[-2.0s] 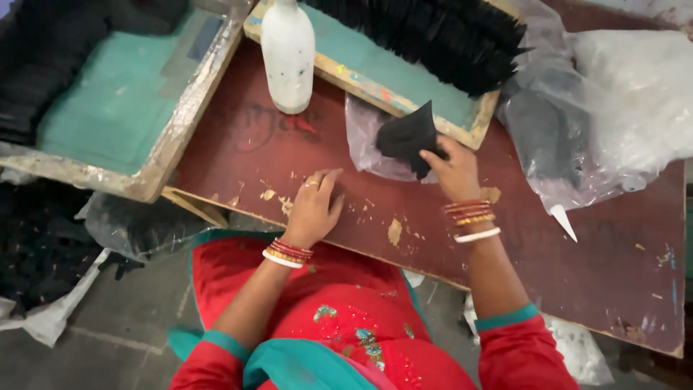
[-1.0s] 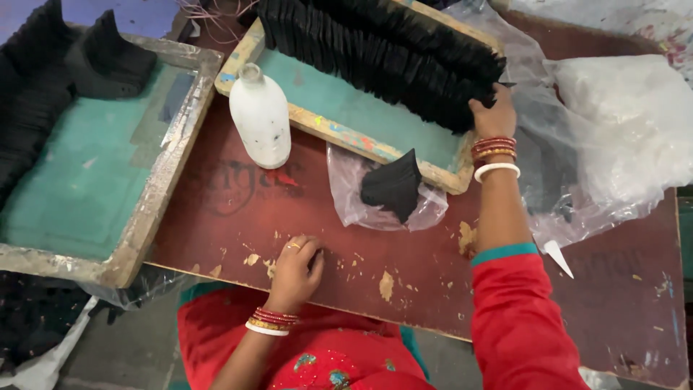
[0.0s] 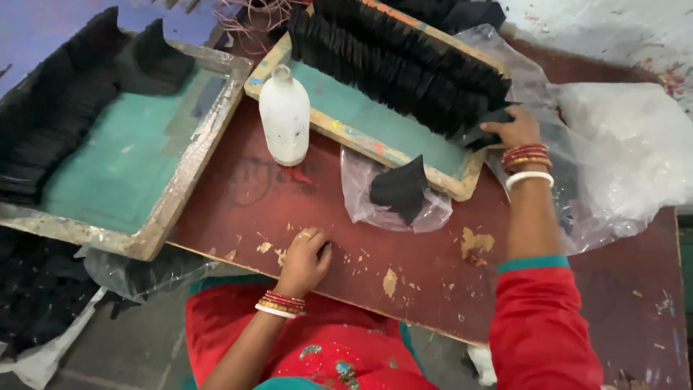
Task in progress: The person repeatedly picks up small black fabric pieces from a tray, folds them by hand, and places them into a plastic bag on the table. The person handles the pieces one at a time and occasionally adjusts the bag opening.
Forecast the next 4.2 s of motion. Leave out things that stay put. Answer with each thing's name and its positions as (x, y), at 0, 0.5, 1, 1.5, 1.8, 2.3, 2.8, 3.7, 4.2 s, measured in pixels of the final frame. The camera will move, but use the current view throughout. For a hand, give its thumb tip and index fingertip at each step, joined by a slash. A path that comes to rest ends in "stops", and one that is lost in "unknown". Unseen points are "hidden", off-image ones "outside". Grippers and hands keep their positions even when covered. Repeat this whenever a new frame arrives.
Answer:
stack of black fabric pieces: (484, 128) (470, 191) (373, 277) (372, 263) (379, 257) (381, 251) (390, 239) (386, 219) (386, 219)
left hand: (328, 247)/(326, 239) (363, 263)/(360, 245) (343, 224)/(384, 258) (374, 272)/(380, 259) (369, 272)/(368, 228) (370, 273)/(367, 230) (378, 257)/(381, 215) (311, 240)/(293, 206) (307, 243)/(293, 214)
right hand: (484, 126)/(496, 116) (476, 205)/(487, 191) (412, 291)/(403, 287) (410, 305)/(390, 299) (383, 281)/(393, 232) (370, 279)/(390, 223) (384, 255)/(401, 220) (476, 157)/(488, 146) (460, 105)/(486, 96)

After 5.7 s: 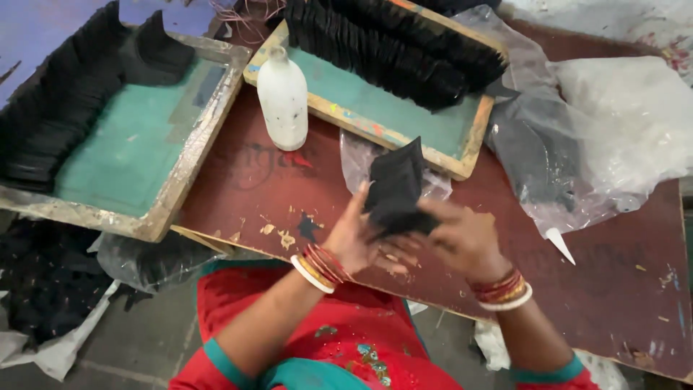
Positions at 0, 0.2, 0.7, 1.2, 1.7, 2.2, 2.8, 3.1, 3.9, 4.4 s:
stack of black fabric pieces: (403, 222) (392, 243) (403, 243) (407, 237) (405, 216) (409, 213) (408, 213) (412, 211) (366, 219) (358, 222)
left hand: (367, 186)/(407, 211) (392, 226)/(406, 226) (389, 263)/(399, 214) (389, 259)/(397, 212) (393, 237)/(386, 196) (393, 229)/(393, 186) (396, 237)/(386, 192) (406, 234)/(391, 183) (347, 237)/(340, 196) (350, 250)/(345, 225)
right hand: (430, 228)/(445, 215) (421, 270)/(411, 246) (405, 271)/(422, 213) (400, 253)/(415, 221) (398, 237)/(426, 196) (405, 227)/(433, 187) (482, 240)/(481, 226) (479, 237)/(480, 224) (456, 231)/(459, 221) (384, 245)/(378, 235)

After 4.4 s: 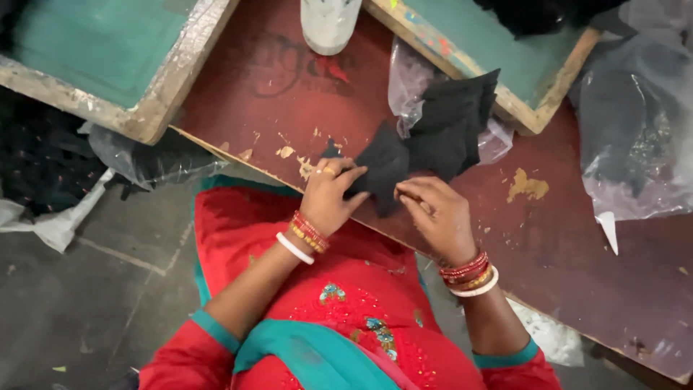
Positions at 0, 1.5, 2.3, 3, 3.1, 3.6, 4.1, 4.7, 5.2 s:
stack of black fabric pieces: (381, 167) (375, 145) (371, 157) (375, 150) (373, 151) (370, 149) (370, 144) (370, 141) (371, 149)
black fabric piece: hidden hidden (332, 144) (310, 137) (310, 137) hidden hidden hidden hidden
left hand: (364, 197)/(364, 168) (373, 182)/(371, 154) (339, 169)/(319, 137) (373, 184)/(370, 163) (370, 184)/(366, 161) (374, 187)/(368, 158) (372, 181)/(368, 157) (375, 185)/(370, 160) (368, 185)/(361, 162)
right hand: (405, 198)/(401, 186) (389, 173)/(387, 161) (422, 183)/(418, 171) (393, 195)/(383, 182) (400, 193)/(393, 182) (395, 172)/(390, 160) (391, 188)/(384, 177) (392, 167)/(388, 155) (405, 188)/(398, 178)

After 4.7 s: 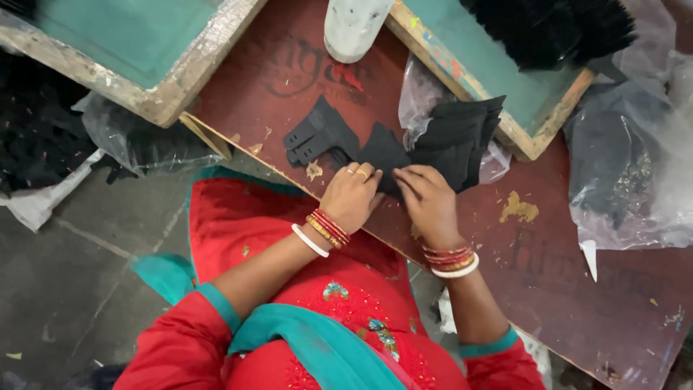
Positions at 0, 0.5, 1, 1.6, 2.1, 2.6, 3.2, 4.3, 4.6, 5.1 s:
white plastic bottle: (356, 22) (356, 22) (356, 22) (356, 22) (356, 22) (356, 22) (356, 22) (396, 42) (375, 97) (367, 77)
stack of black fabric pieces: (384, 155) (385, 163) (381, 157) (383, 163) (382, 155) (376, 154) (374, 171) stops
small pile of black fabric pieces: (322, 133) (322, 133) (322, 133) (322, 133) (322, 133) (322, 133) (329, 139) (270, 102) stops
left hand: (382, 197)/(379, 173) (376, 197)/(372, 174) (383, 200)/(377, 181) (376, 196)/(369, 175) (379, 197)/(372, 184) (375, 193)/(369, 175) (334, 170)/(345, 144) (392, 68)/outside (365, 119)/(391, 66) (402, 118)/(439, 86)
right hand: (402, 182)/(400, 170) (412, 203)/(406, 193) (396, 186)/(393, 173) (420, 205)/(414, 193) (396, 188)/(391, 177) (404, 199)/(398, 189) (430, 195)/(430, 184) (454, 166)/(456, 154) (468, 138)/(475, 123) (463, 140)/(461, 127)

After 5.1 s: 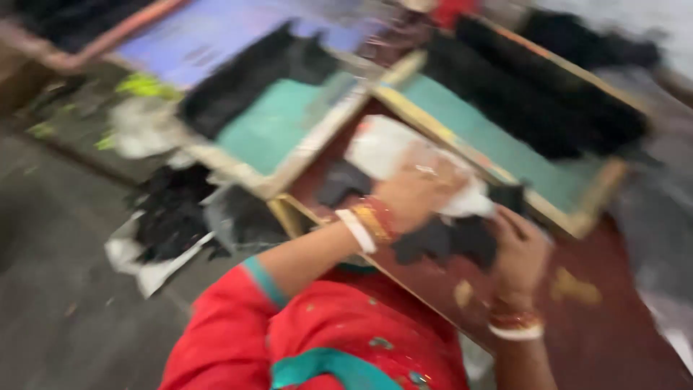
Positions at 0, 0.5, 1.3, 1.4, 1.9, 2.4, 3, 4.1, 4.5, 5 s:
white plastic bottle: (412, 165) (417, 178) (405, 109) (408, 118) (399, 125) stops
stack of black fabric pieces: (424, 241) (424, 241) (424, 241) (424, 241) (425, 229) (422, 230) (422, 227) (424, 220) (413, 216) (413, 219)
black fabric piece: hidden hidden hidden hidden hidden hidden hidden (392, 214) (359, 201) (359, 201)
left hand: (440, 195)/(468, 172) (430, 194)/(435, 153) (418, 133)/(380, 93) (418, 167)/(390, 134) (412, 262)/(410, 241) (412, 259)/(409, 238) (408, 245)/(396, 225) (376, 223)/(376, 214) (408, 234)/(398, 220) (402, 233)/(393, 221)
right hand: (494, 215)/(492, 205) (485, 161)/(487, 155) (503, 239)/(500, 230) (491, 252)/(489, 243) (432, 256)/(427, 246) (445, 264)/(441, 253) (453, 251)/(450, 241) (456, 252)/(453, 242) (424, 222)/(419, 214) (432, 234)/(426, 227)

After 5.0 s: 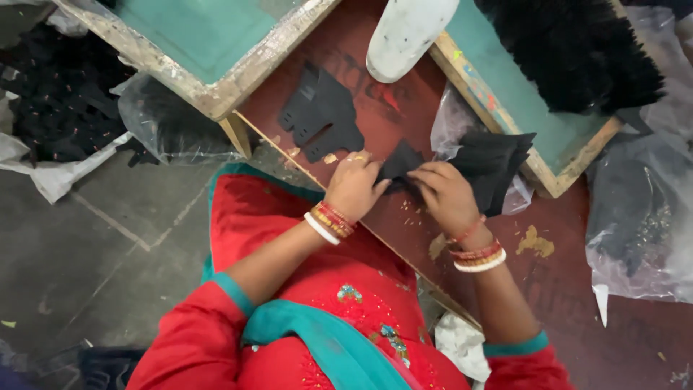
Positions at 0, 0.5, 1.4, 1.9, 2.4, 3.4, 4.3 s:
black fabric piece: hidden hidden hidden hidden hidden (466, 196) (406, 194)
left hand: (384, 179)/(375, 162) (397, 182)/(384, 167) (389, 178)/(374, 158) (393, 181)/(380, 171) (399, 189)/(389, 176) (440, 203)/(439, 185) (387, 202)/(383, 180)
right hand: (419, 183)/(413, 174) (416, 164)/(410, 153) (424, 171)/(420, 162) (417, 186)/(410, 176) (420, 172)/(413, 162) (491, 204)/(493, 193) (451, 221)/(448, 211)

